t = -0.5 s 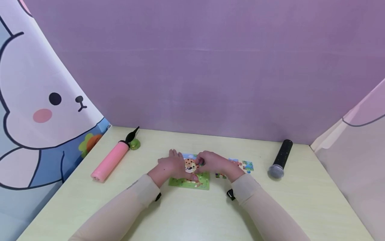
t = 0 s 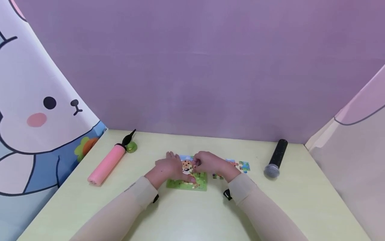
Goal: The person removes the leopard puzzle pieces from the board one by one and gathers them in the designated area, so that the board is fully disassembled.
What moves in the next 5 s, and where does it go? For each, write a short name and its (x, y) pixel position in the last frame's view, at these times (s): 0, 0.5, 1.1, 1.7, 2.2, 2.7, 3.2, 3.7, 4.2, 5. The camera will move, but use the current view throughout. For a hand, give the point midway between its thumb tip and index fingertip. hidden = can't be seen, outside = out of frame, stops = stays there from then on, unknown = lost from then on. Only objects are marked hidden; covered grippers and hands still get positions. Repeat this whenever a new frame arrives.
green and blue puzzle edge piece: (200, 172) (200, 170) (202, 166) (229, 160) (243, 173) (245, 177) stops
left hand: (184, 167) (184, 167) (184, 167) (184, 167) (184, 168) (184, 167) (184, 167) (174, 164) (170, 169) (170, 170)
right hand: (192, 171) (191, 169) (199, 160) (226, 155) (237, 168) (240, 175) (236, 168) (206, 162) (177, 170) (175, 179)

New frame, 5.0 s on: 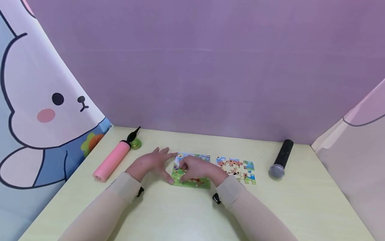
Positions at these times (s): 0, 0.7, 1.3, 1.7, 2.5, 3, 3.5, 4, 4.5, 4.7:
green puzzle corner piece: (179, 179) (179, 179) (178, 178) (178, 177) (183, 171) (204, 175) (219, 185) stops
right hand: (179, 177) (180, 178) (179, 174) (179, 172) (185, 164) (204, 168) (219, 178) (221, 180) (218, 177) (211, 172)

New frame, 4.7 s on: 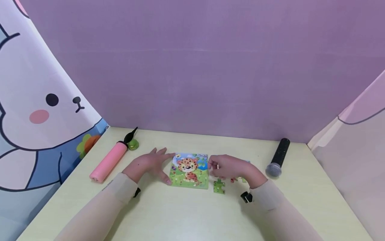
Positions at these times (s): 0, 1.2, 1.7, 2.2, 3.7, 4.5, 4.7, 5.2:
right hand: (209, 172) (184, 171) (187, 171) (186, 175) (186, 180) (184, 177) (183, 177) (192, 170)

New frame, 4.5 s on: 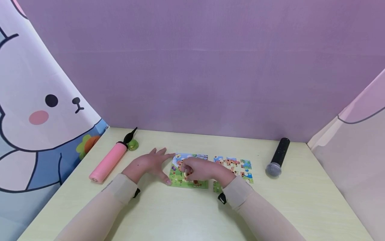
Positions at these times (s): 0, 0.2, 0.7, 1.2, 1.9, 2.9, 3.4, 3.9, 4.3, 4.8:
leopard body puzzle piece: (190, 180) (190, 179) (193, 174) (227, 171) (235, 188) stops
right hand: (184, 177) (182, 177) (191, 170) (220, 168) (231, 186) (226, 172) (203, 166) (194, 179) (195, 182) (194, 182)

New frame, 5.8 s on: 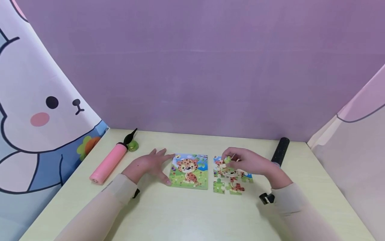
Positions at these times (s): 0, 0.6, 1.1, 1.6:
green puzzle corner piece: (230, 164) (250, 185) (251, 189) hidden
right hand: (223, 164) (245, 183) (246, 187) unknown

